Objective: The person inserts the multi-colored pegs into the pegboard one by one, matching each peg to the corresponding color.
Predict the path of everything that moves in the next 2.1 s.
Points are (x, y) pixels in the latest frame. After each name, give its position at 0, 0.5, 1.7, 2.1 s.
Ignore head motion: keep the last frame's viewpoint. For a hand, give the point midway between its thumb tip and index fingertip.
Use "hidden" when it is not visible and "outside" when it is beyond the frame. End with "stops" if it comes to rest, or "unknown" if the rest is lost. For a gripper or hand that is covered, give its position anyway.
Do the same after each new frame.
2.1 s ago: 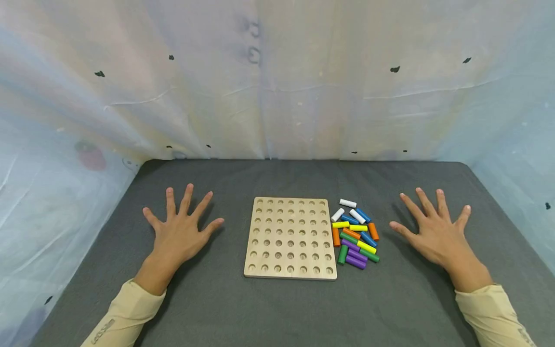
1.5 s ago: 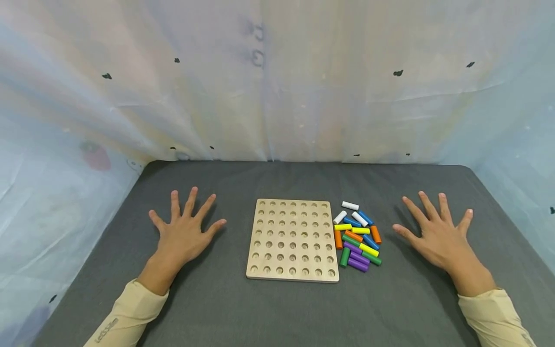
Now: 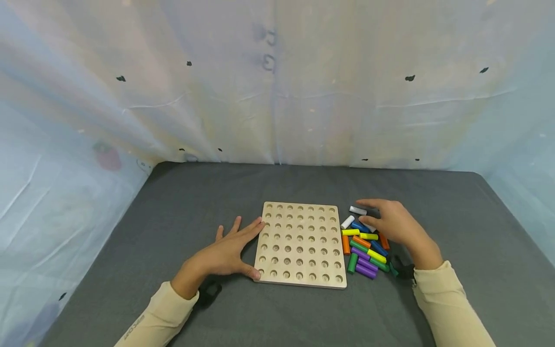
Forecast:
white peg: (358, 210) (357, 212) (355, 207) (332, 196)
right hand: (355, 212) (351, 210) (351, 208) (331, 198)

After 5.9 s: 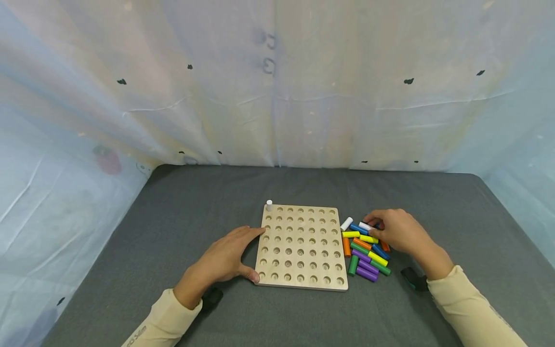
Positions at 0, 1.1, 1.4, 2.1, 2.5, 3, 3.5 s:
white peg: (367, 227) (369, 217) (368, 215) (365, 214) (346, 206) (323, 202) (303, 202)
right hand: (363, 229) (364, 219) (364, 217) (361, 215) (344, 206) (319, 201) (301, 202)

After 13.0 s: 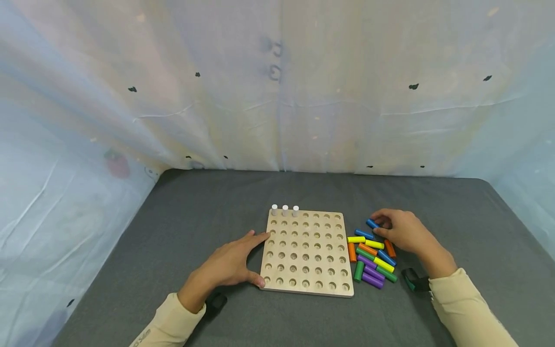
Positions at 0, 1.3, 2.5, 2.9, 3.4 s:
blue peg: (374, 226) (382, 234) (369, 243) (339, 230) (300, 214)
right hand: (370, 227) (377, 233) (365, 240) (334, 231) (297, 217)

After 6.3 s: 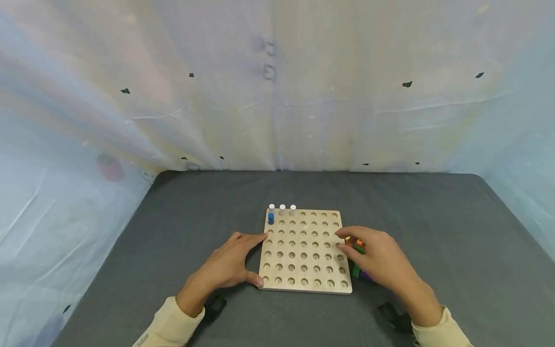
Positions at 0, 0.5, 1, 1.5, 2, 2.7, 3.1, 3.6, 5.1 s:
blue peg: hidden (381, 252) (384, 253) (384, 254) (384, 255) (387, 242) (387, 239) (384, 240) (305, 218)

